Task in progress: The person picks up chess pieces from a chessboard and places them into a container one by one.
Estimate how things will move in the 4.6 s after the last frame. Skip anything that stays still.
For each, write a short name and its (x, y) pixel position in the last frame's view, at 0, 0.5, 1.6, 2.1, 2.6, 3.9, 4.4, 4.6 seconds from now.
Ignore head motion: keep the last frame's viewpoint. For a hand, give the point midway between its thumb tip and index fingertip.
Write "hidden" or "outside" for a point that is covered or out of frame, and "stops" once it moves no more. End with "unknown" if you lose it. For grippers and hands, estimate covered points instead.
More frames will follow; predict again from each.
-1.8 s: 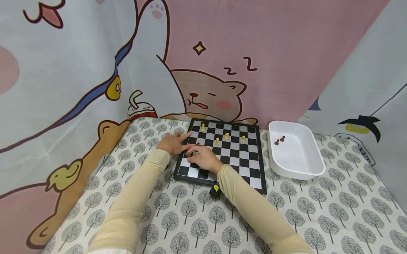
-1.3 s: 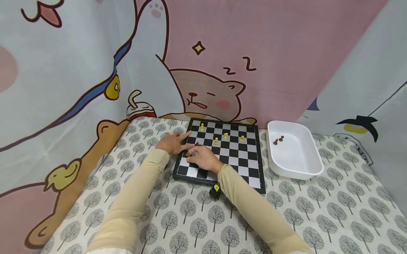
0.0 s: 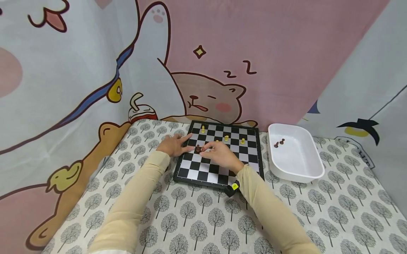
dark brown chess piece: (202, 149) (210, 145) (225, 137) (232, 133) (243, 130) (264, 130) (267, 131) (268, 131)
right hand: (205, 153) (212, 149) (227, 140) (234, 135) (246, 132) (267, 132) stops

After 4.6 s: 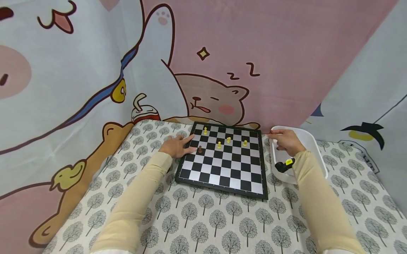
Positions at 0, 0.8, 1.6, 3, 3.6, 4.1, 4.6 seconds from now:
dark brown chess piece: (271, 133) (278, 134) (275, 144) stops
right hand: (272, 134) (280, 137) (284, 142) (261, 130) (242, 133) (228, 136) (215, 140)

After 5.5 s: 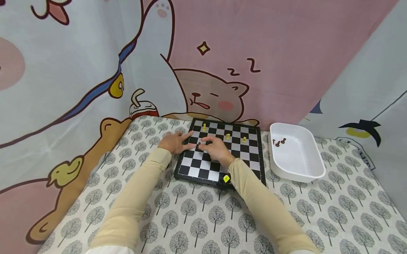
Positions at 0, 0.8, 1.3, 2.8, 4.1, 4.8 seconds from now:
dark brown chess piece: (199, 145) (199, 145) (199, 145) (200, 142) (221, 133) (238, 129)
right hand: (204, 143) (202, 146) (201, 147) (203, 145) (222, 137) (241, 131)

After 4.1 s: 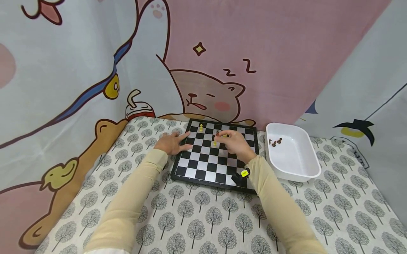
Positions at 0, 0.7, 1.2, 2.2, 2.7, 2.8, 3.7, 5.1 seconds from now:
dark brown chess piece: (218, 133) (235, 130) (248, 128) (276, 124) (281, 131) (281, 131) (279, 134) hidden
right hand: (219, 137) (237, 132) (251, 131) (278, 127) (284, 134) (285, 135) (283, 137) (258, 127)

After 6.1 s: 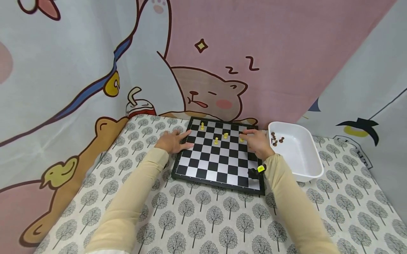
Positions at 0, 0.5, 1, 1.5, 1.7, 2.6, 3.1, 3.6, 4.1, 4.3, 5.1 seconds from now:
yellow chess piece: (242, 139) (242, 139) (243, 137) (243, 137) (242, 136) (244, 131) (249, 128) (255, 126) (267, 125) (270, 126) (277, 132)
right hand: (246, 133) (245, 136) (245, 138) (244, 138) (244, 138) (246, 133) (250, 128) (258, 127) (267, 127) (270, 128) (278, 134)

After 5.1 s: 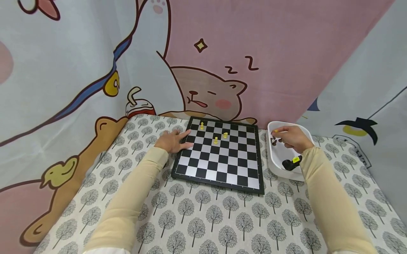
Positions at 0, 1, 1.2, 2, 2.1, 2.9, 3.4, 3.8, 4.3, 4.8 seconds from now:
yellow chess piece: (276, 131) (281, 135) (281, 136) (278, 143) stops
right hand: (277, 134) (283, 138) (282, 138) (277, 129) (275, 128) (255, 121) (240, 125) (235, 128) (231, 131) (229, 134)

